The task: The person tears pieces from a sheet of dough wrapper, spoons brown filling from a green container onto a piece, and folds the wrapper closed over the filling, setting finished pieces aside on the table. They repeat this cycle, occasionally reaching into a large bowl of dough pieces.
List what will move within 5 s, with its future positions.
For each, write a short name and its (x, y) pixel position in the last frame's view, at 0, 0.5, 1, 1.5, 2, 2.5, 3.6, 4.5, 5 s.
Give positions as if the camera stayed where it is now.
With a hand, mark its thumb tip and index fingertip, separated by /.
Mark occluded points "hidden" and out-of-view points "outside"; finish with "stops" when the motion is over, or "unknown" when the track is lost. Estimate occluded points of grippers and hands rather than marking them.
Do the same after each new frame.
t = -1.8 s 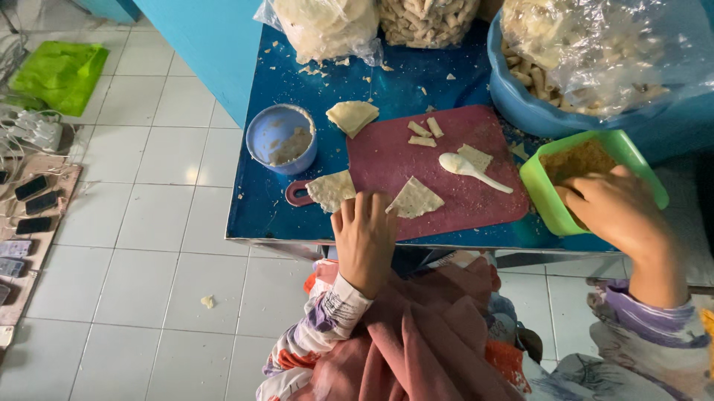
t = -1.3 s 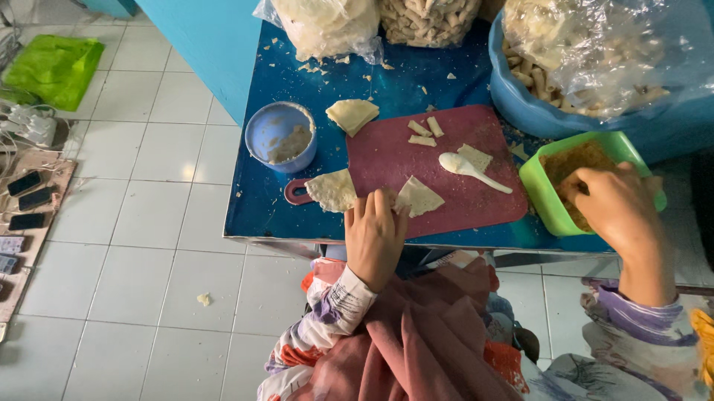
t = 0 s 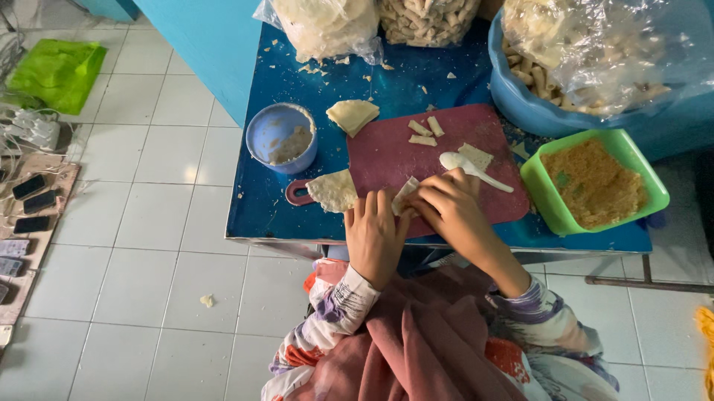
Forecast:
dough wrapper piece: (406, 195) (416, 198) (416, 197) (412, 195) (412, 194) (411, 188) (411, 186) (404, 180) (424, 128)
small dough roll: (419, 128) (419, 128) (419, 128) (419, 128) (419, 128) (419, 128) (419, 128) (419, 128) (424, 90)
small dough roll: (435, 126) (435, 126) (435, 126) (435, 126) (435, 126) (435, 126) (435, 126) (435, 126) (448, 110)
small dough roll: (423, 140) (423, 140) (423, 140) (423, 140) (423, 140) (423, 140) (423, 140) (423, 140) (424, 112)
left hand: (409, 212)/(391, 198) (404, 207)/(400, 192) (410, 207)/(406, 204) (408, 208)/(399, 203) (407, 216)/(402, 206) (408, 205)/(402, 202) (401, 199)/(405, 189) (385, 194)/(387, 162) (334, 184)/(332, 179)
right hand: (413, 206)/(414, 199) (434, 202)/(441, 194) (433, 201)/(437, 195) (426, 200)/(423, 196) (421, 218)/(415, 207) (422, 201)/(419, 195) (425, 202)/(423, 189) (412, 190)/(412, 165) (415, 163)/(425, 160)

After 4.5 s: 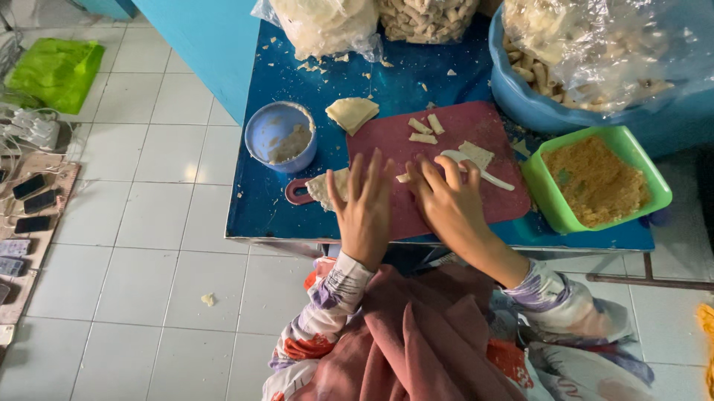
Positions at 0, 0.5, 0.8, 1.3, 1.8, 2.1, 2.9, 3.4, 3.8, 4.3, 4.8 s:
dough wrapper piece: (404, 178) (424, 126) stops
dough wrapper piece: hidden hidden hidden hidden (388, 192) (417, 197) (424, 199) (423, 197) (436, 211) (429, 216) (422, 217)
dough wrapper piece: (328, 188) (346, 190) (332, 185) (373, 188) (385, 197) (364, 191) (388, 181) stops
small dough roll: (419, 126) (424, 87) (417, 88) stops
small dough roll: (435, 124) (448, 108) stops
small dough roll: (423, 138) (424, 110) (431, 95) stops
left hand: (385, 193)/(387, 161) (334, 183)/(332, 178) (359, 204)/(352, 201) (373, 204)/(363, 189) (379, 203)/(365, 190) (329, 190)/(326, 178) (385, 199)/(385, 191) (395, 201)/(394, 195) (413, 219)/(425, 206) (414, 225)/(418, 218) (410, 216)/(409, 212)
right hand: (412, 188)/(413, 164) (415, 161)/(425, 158) (405, 194)/(400, 185) (397, 206)/(392, 199) (409, 202)/(411, 193) (442, 196)/(446, 189) (474, 178)/(477, 158) (441, 199)/(451, 191) (464, 213)/(471, 209) (444, 220)/(449, 200) (438, 222)/(438, 205)

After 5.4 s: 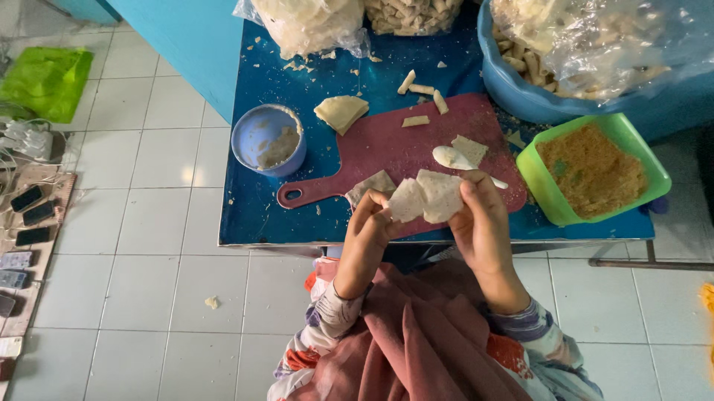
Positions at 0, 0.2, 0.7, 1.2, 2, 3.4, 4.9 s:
dough wrapper piece: (441, 195) (443, 184) (455, 177) (438, 194) stops
ragged dough wrapper piece: (405, 200) (394, 192) (371, 188) (339, 181) (319, 188) stops
left hand: (387, 210)/(390, 204) (370, 210)/(374, 202) (348, 200)/(353, 194) (334, 184)/(319, 174) (434, 223)/(439, 197) (423, 225)/(429, 201) (419, 213)/(417, 202)
right hand: (469, 187)/(462, 184) (480, 179)/(471, 176) (491, 174)/(475, 162) (431, 217)/(431, 179) (469, 180)/(472, 167) (469, 202)/(467, 173) (511, 174)/(521, 172)

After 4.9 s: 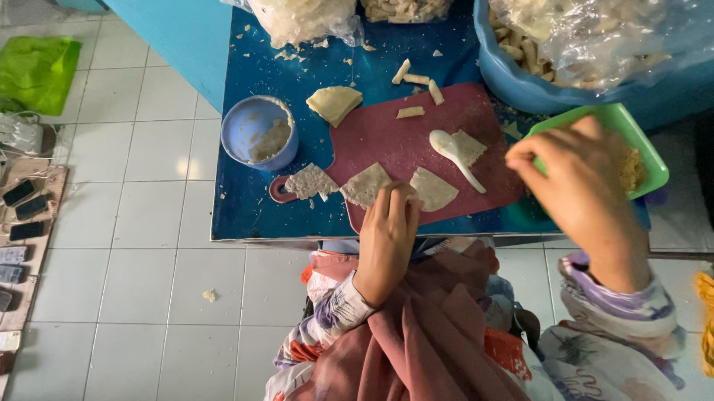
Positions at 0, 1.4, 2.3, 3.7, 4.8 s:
dough wrapper piece: (433, 190) (429, 192) (422, 190) (421, 184) (421, 180)
left hand: (415, 205)/(412, 194) (417, 205)/(418, 188) (420, 206)/(416, 188) (415, 208)/(420, 193) (417, 199)/(414, 178)
right hand: (508, 166)/(517, 163) (446, 196)/(454, 189) (437, 210)/(430, 193) (435, 207)/(436, 191) (432, 200)/(423, 182)

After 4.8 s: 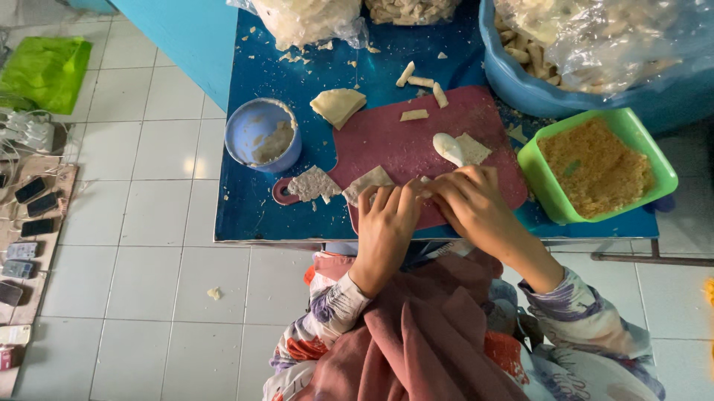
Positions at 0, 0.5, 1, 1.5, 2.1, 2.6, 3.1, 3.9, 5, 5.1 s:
white plastic spoon: (451, 150) (451, 150) (451, 150) (451, 150) (450, 158) (427, 182) (450, 151) (460, 146) (435, 172) (435, 161)
dough wrapper piece: (425, 183) (427, 182) (419, 177) (416, 138) stops
dough wrapper piece: (367, 185) (367, 185) (367, 185) (412, 198) (426, 197) (423, 203) (425, 196) stops
left hand: (420, 201)/(418, 181) (414, 207)/(419, 176) (355, 199)/(352, 178) (394, 198)/(390, 190) (402, 207)/(403, 186) (403, 215)/(409, 189) (401, 214)/(407, 191) (402, 213)/(406, 190) (402, 212)/(403, 194) (402, 213)/(402, 195)
right hand: (436, 203)/(427, 185) (439, 199)/(430, 183) (435, 190)/(427, 167) (446, 135)/(442, 109) (466, 178)/(465, 155) (449, 200)/(424, 181) (472, 173)/(454, 157) (480, 171)/(463, 153) (473, 182)/(443, 167) (478, 174)/(440, 159)

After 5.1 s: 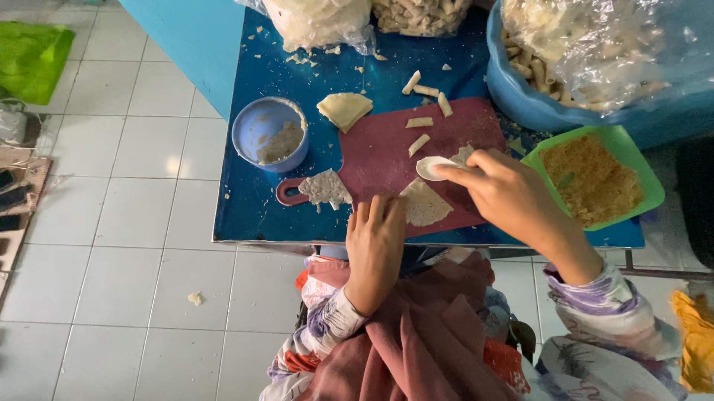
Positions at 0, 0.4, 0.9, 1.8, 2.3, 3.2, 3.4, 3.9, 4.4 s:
white plastic spoon: (440, 168) (427, 179) (451, 151) (448, 163) stops
dough wrapper piece: (423, 204) (420, 206) (423, 203) (422, 203) (422, 203) (411, 195) (412, 197) (418, 203) (420, 201)
left hand: (400, 219)/(402, 201) (400, 216)/(401, 200) (400, 217)/(402, 201) (396, 212)/(389, 193) (399, 208)/(393, 200) (407, 213)/(392, 188) (412, 216)/(391, 186) (401, 210)/(394, 190) (411, 214)/(412, 206)
right hand: (476, 183)/(440, 167) (447, 196)/(420, 175) (478, 176)/(457, 157) (553, 184)/(555, 181) (554, 181)/(556, 175) (414, 209)/(414, 197) (423, 216)/(419, 204) (438, 207)/(437, 193) (436, 208)/(443, 200)

